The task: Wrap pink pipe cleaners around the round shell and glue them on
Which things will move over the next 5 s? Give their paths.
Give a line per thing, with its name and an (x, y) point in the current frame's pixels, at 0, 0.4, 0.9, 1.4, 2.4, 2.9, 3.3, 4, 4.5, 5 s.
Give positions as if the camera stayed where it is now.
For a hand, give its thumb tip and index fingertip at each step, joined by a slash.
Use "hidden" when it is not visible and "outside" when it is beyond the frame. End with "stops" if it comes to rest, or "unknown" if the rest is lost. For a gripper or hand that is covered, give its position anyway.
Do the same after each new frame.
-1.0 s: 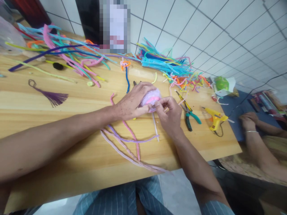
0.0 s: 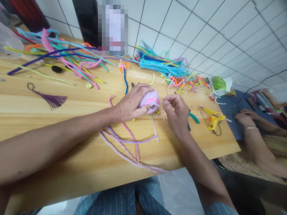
left hand: (148, 108)/(155, 92) (149, 108)/(155, 92) (149, 108)/(155, 92) (151, 108)/(156, 93) (151, 108)/(156, 93) (149, 107)/(156, 93) (149, 107)/(154, 92) (148, 105)/(151, 88) stops
right hand: (164, 101)/(163, 102) (160, 110)/(158, 106) (157, 113)/(153, 108) (158, 106)/(161, 98) (154, 105)/(157, 98) (156, 104)/(158, 97) (157, 106)/(160, 99) (186, 96)/(186, 93) (172, 112)/(170, 114) (171, 108)/(169, 109)

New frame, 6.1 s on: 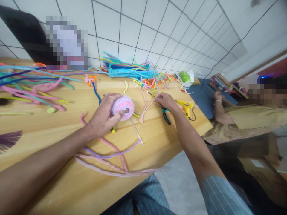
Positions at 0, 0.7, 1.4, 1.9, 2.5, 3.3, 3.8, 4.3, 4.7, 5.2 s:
yellow utility knife: (152, 96) (152, 96) (160, 105) (147, 109) (140, 114) stops
peach-pink pipe cleaner: (150, 105) (151, 105) (136, 122) (128, 122) stops
right hand: (157, 99)/(157, 100) (160, 98)/(159, 97) (165, 110)/(164, 112) (150, 113)/(146, 108) (143, 116)/(138, 113) stops

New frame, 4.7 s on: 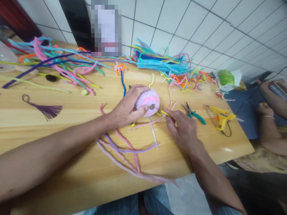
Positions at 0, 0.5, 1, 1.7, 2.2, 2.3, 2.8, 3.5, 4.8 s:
yellow utility knife: (167, 114) (167, 114) (200, 96) (195, 102) (202, 108) stops
right hand: (168, 117)/(163, 112) (168, 117)/(163, 112) (197, 99)/(196, 93) (198, 104)/(194, 102) (161, 103)/(160, 102) (157, 103)/(158, 104) (157, 105)/(156, 108) (158, 107)/(155, 107) (146, 115)/(155, 104)

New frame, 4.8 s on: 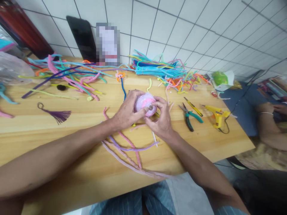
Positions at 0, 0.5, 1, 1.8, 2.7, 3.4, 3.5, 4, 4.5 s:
left hand: (148, 109)/(146, 96) (148, 109)/(147, 95) (147, 108)/(145, 95) (145, 107)/(144, 93) (145, 107)/(144, 93) (143, 107)/(148, 101) stops

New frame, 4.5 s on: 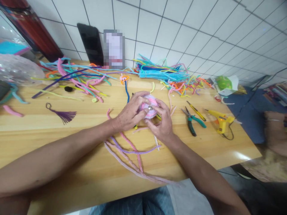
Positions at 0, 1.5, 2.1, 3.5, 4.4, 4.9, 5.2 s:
left hand: (147, 110)/(150, 104) (148, 113)/(150, 106) (148, 107)/(147, 108) (146, 110)/(148, 97) stops

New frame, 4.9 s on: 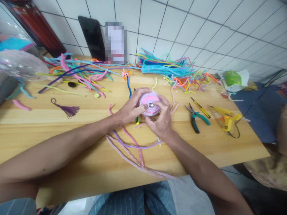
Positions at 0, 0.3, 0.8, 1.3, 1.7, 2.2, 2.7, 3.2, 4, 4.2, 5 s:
round clear shell wrapped in pink and lilac pipe cleaners: (150, 103) (151, 104) (158, 96) (156, 98) (155, 99) (160, 97) (156, 100) (150, 105) stops
left hand: (148, 107)/(151, 93) (149, 107)/(152, 94) (155, 104)/(156, 81) (156, 112)/(152, 84) (158, 116)/(148, 85) (151, 108)/(153, 85) (148, 99)/(150, 87) (149, 105)/(153, 92) (149, 106)/(153, 93) (149, 106)/(153, 94) (148, 102)/(152, 92)
right hand: (145, 112)/(153, 103) (146, 112)/(154, 103) (162, 104)/(169, 93) (162, 102)/(166, 97) (158, 107)/(166, 98) (161, 108)/(171, 95) (152, 112)/(165, 97) (148, 115)/(153, 102) (148, 116)/(152, 103) (147, 116)/(152, 103) (147, 118)/(150, 105)

